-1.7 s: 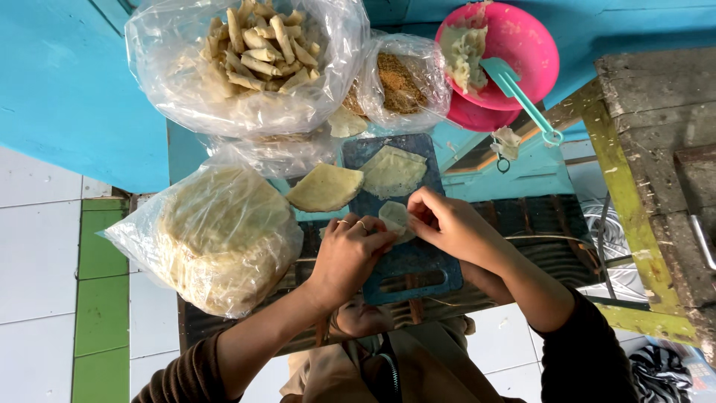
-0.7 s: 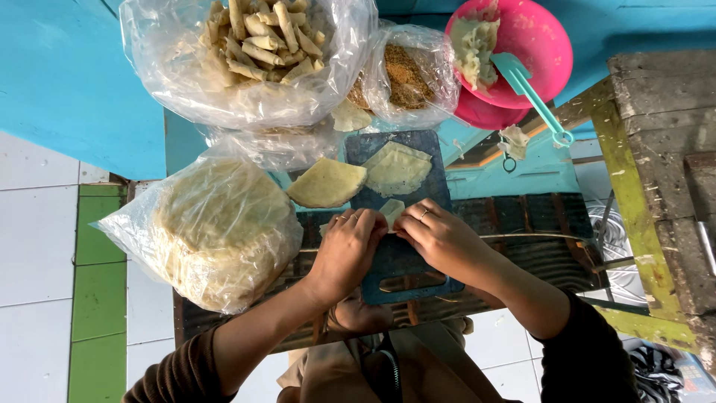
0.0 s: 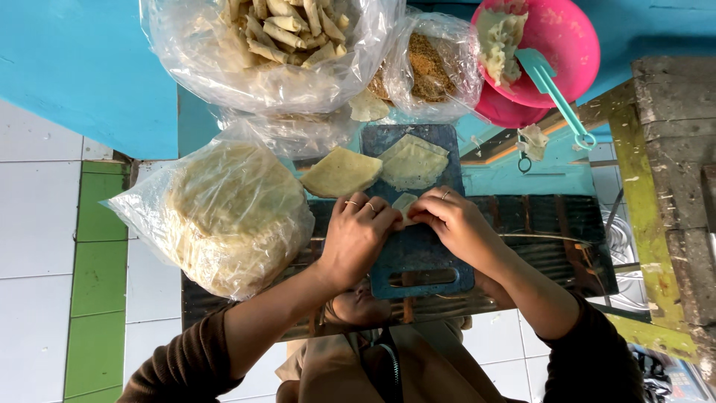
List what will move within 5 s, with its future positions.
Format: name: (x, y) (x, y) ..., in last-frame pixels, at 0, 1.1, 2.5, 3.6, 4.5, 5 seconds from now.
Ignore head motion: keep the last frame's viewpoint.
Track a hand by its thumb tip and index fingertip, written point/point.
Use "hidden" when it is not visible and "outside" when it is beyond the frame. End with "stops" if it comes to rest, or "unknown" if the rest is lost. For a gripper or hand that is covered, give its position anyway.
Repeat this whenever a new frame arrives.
small pastry wrapper / roll: (404, 210) (403, 222) (395, 225) (371, 233) (370, 212) (373, 199)
left hand: (393, 226)/(395, 217) (399, 225)/(391, 221) (370, 219)/(365, 201) (371, 246)/(372, 232) (368, 221)/(367, 206) (369, 210)/(370, 194)
right hand: (416, 220)/(416, 210) (412, 227)/(416, 220) (408, 238)/(396, 208) (417, 215)/(417, 187) (502, 104)/(480, 101) (411, 203)/(386, 194)

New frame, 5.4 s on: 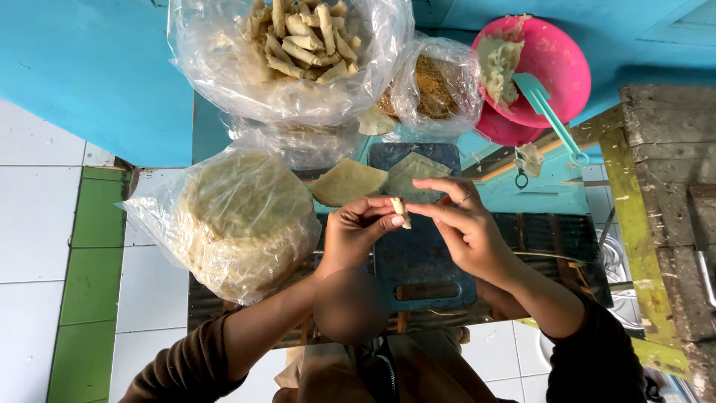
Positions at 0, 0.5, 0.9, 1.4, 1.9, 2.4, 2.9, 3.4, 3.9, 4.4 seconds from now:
small pastry wrapper / roll: (401, 212) (402, 213) (401, 214) (401, 213) (400, 211) (400, 210) (343, 65) hidden hidden hidden
small pastry wrapper / roll: (416, 175) (416, 175) (416, 175) (416, 175) (416, 175) (416, 175) (416, 175) (413, 197) (419, 197) (456, 227)
left hand: (397, 220)/(398, 202) (395, 217)/(397, 201) (395, 219)/(397, 206) (393, 216)/(398, 202) (393, 215)/(395, 202) (392, 216)/(391, 200) (385, 238)/(372, 204) (388, 231)/(385, 214) (389, 218)/(393, 208) (394, 250)/(390, 239)
right hand: (438, 217)/(411, 208) (452, 220)/(419, 215) (452, 214)/(418, 210) (450, 220)/(416, 222) (444, 219)/(411, 214) (415, 228)/(427, 202) (384, 104)/(393, 78) (431, 243)/(418, 231) (431, 216)/(432, 209) (467, 250)/(467, 239)

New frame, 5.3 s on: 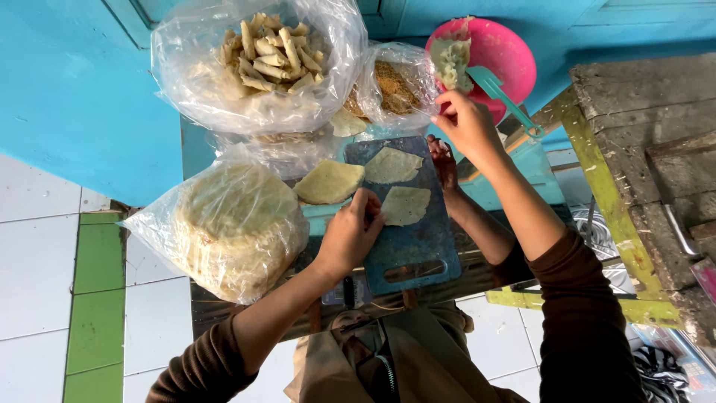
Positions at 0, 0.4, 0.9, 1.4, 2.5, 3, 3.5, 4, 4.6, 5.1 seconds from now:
small pastry wrapper / roll: (404, 206) (396, 195) (391, 197) (394, 198) (388, 196) (383, 194) (383, 191) (381, 192) (379, 182) (375, 182)
small clear plastic spoon: hidden (411, 95) (426, 91) (419, 199) (410, 198) (418, 159) hidden hidden hidden hidden
left hand: (383, 217)/(372, 207) (380, 201)/(366, 186) (371, 201)/(362, 180) (395, 222)/(370, 182) (389, 218)/(364, 180) (362, 202)/(355, 180) (368, 217)/(363, 188) (363, 212)/(368, 207) (370, 193)/(368, 190) (367, 193)/(368, 185)
right hand: (423, 112)/(432, 92) (411, 87)/(410, 83) (436, 90)/(433, 87) (444, 202)/(438, 196) (433, 199)/(431, 191) (446, 162)/(440, 155) (405, 180)/(413, 165) (389, 203)/(396, 178) (384, 206)/(384, 195) (381, 193)/(389, 181)

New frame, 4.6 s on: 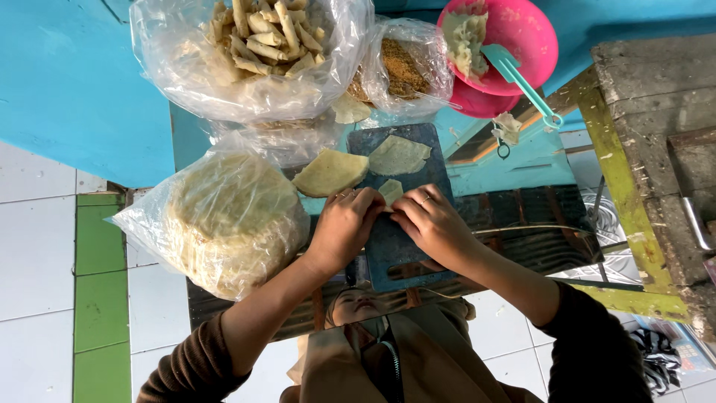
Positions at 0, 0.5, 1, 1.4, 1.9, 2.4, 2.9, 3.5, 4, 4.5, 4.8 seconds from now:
small pastry wrapper / roll: (390, 194) (386, 192) (396, 198) (392, 191) (412, 199) (418, 225) (413, 205) hidden hidden hidden hidden
small pastry wrapper / roll: (398, 156) (398, 156) (398, 156) (398, 156) (398, 156) (398, 156) (398, 156) (412, 161) (425, 186) (412, 189) (412, 189)
left hand: (380, 207)/(378, 203) (376, 206)/(378, 198) (388, 208)/(380, 204) (385, 202)/(379, 198) (403, 202)/(400, 198) (408, 227)/(405, 226) (383, 162)/(378, 153) (429, 159)/(416, 146) (432, 191)/(429, 173) (405, 211)/(385, 200) (407, 206)/(393, 197)
right hand: (395, 220)/(395, 208) (392, 203)/(400, 191) (402, 205)/(407, 198) (400, 202)/(403, 194) (421, 204)/(422, 196) (427, 223)/(428, 215) (433, 202)/(429, 187) (424, 74)/(425, 49) (463, 115)/(464, 91) (435, 85)/(431, 74) (455, 85)/(451, 74)

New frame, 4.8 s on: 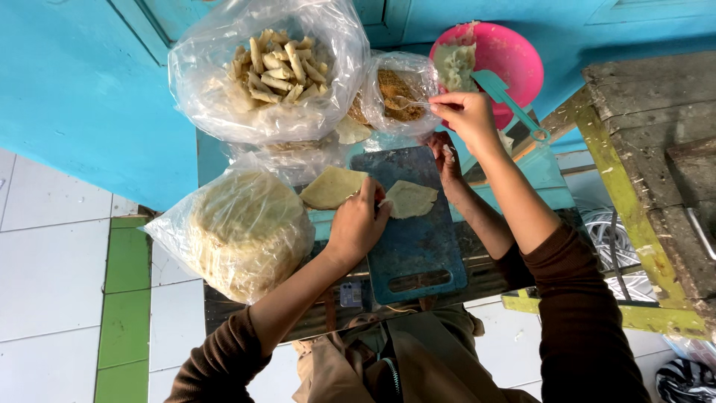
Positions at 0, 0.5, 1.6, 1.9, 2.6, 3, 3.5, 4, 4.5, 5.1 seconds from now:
small pastry wrapper / roll: (408, 199) (400, 205) (399, 205) (398, 206) (395, 205) (398, 205) (398, 204) (394, 203) (392, 196) (390, 198)
small clear plastic spoon: (416, 103) (427, 187) (421, 201) (420, 200) (412, 195) (414, 135) hidden hidden hidden hidden
left hand: (388, 204)/(376, 196) (390, 218)/(368, 197) (399, 220)/(373, 193) (397, 222)/(372, 193) (356, 205)/(350, 188) (362, 214)/(354, 191) (370, 221)/(370, 207) (379, 207)/(381, 201) (374, 198)/(376, 193) (373, 197)/(371, 192)
right hand: (420, 100)/(418, 91) (454, 192)/(447, 182) (442, 204)/(438, 195) (441, 204)/(437, 195) (431, 193)/(426, 186) (438, 141)/(435, 131) (403, 198)/(415, 184) (403, 187)/(404, 170) (391, 205)/(385, 191) (389, 194)/(392, 186)

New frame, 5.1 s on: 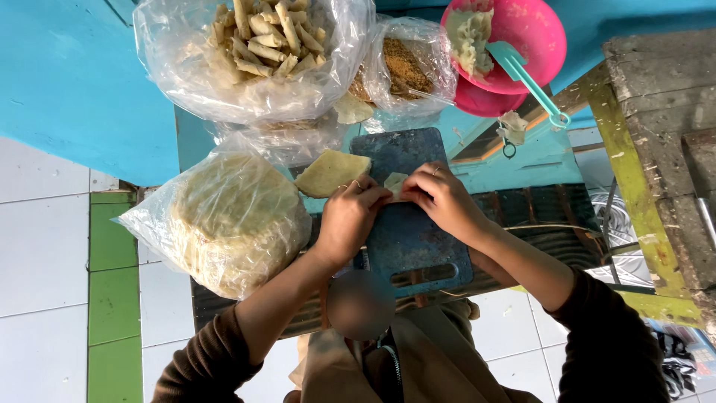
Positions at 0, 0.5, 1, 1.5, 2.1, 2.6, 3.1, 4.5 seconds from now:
small pastry wrapper / roll: (395, 188) (398, 191) (401, 188) (400, 188) (399, 193) (408, 135) hidden hidden
dark blue cutting board: (411, 212) (411, 212) (411, 212) (411, 212) (418, 225) (408, 226) (404, 195) (405, 182)
stack of cut pastry wrappers: (331, 172) (331, 172) (331, 172) (331, 172) (331, 172) (331, 172) (328, 175) (372, 175)
left hand: (387, 201)/(385, 195) (393, 200)/(384, 197) (396, 193)/(385, 191) (396, 194)/(387, 190) (434, 290)/(442, 252) (414, 321)/(446, 300) (403, 290)/(428, 265) (331, 176)/(369, 156)
right hand: (404, 196)/(408, 187) (406, 200)/(413, 191) (408, 193)/(412, 186) (410, 193)/(412, 184) (416, 201)/(406, 187) (426, 146)/(431, 133) (299, 163)/(319, 151) (378, 204)/(377, 191)

